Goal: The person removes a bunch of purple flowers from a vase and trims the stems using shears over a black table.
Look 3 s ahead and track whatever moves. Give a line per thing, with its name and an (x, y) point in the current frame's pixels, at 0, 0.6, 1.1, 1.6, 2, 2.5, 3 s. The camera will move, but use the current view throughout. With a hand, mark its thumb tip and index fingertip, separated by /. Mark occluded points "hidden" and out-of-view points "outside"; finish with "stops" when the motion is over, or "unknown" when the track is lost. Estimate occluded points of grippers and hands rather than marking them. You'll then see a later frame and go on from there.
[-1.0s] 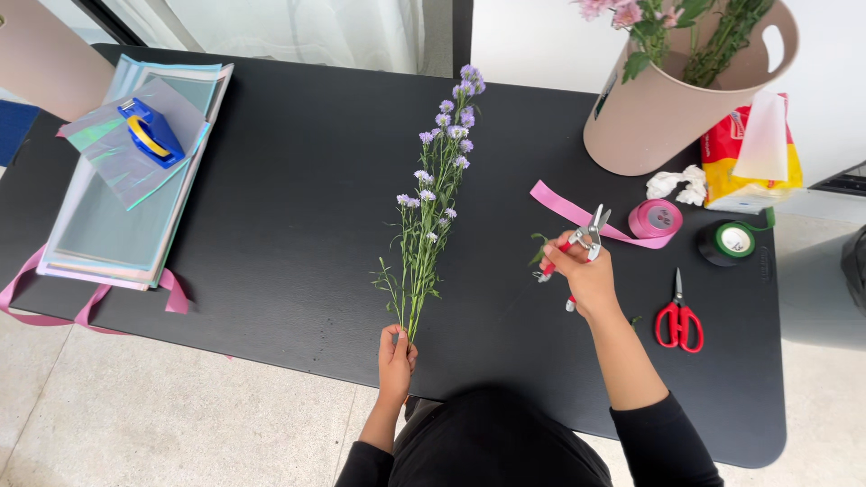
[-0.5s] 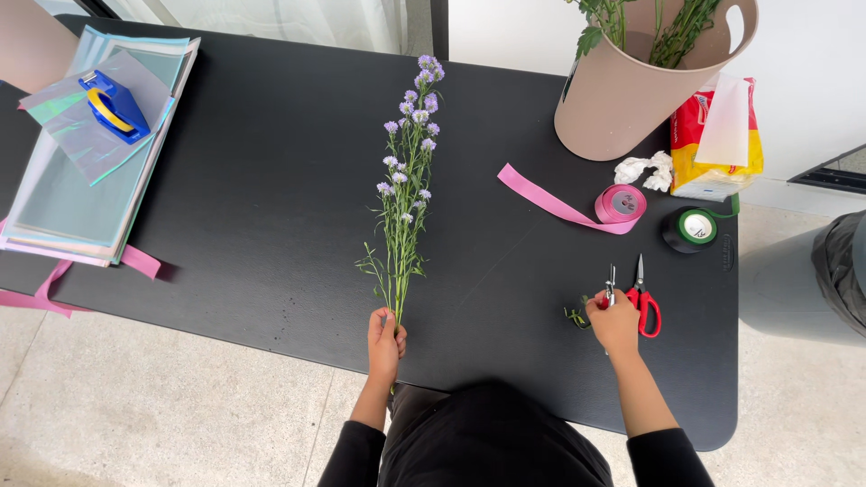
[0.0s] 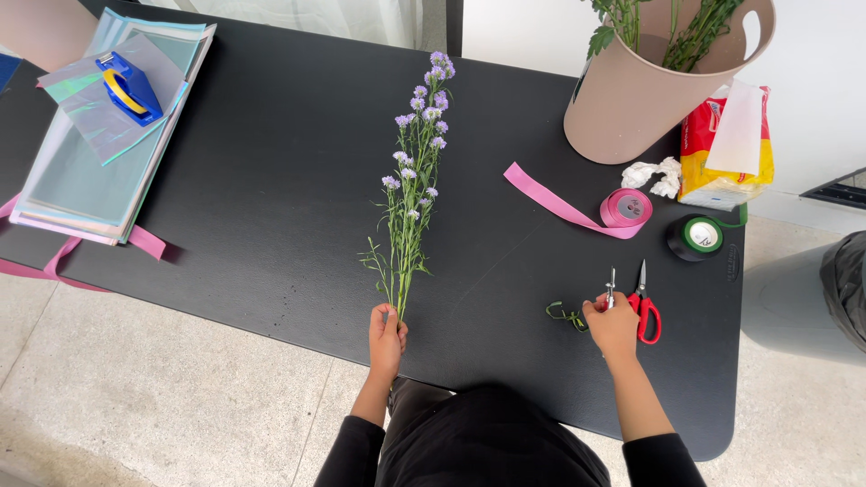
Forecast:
bunch of purple flowers: (411, 187) (389, 176) (337, 126) (350, 133) (363, 148) (359, 150) (349, 137)
silver pruning shears with red grips: (610, 296) (482, 276) (434, 262) (407, 264) (412, 274) (423, 280) (430, 277)
left hand: (391, 311)/(395, 308) (358, 280)/(366, 279) (308, 226)/(316, 224) (319, 223)/(326, 224) (331, 241)/(336, 235) (328, 261)/(328, 255) (318, 243)/(320, 237)
right hand: (588, 307)/(597, 306) (459, 281)/(471, 287) (413, 266)/(421, 273) (388, 266)/(399, 275) (389, 279)/(400, 285) (406, 275)/(440, 269) (404, 269)/(442, 257)

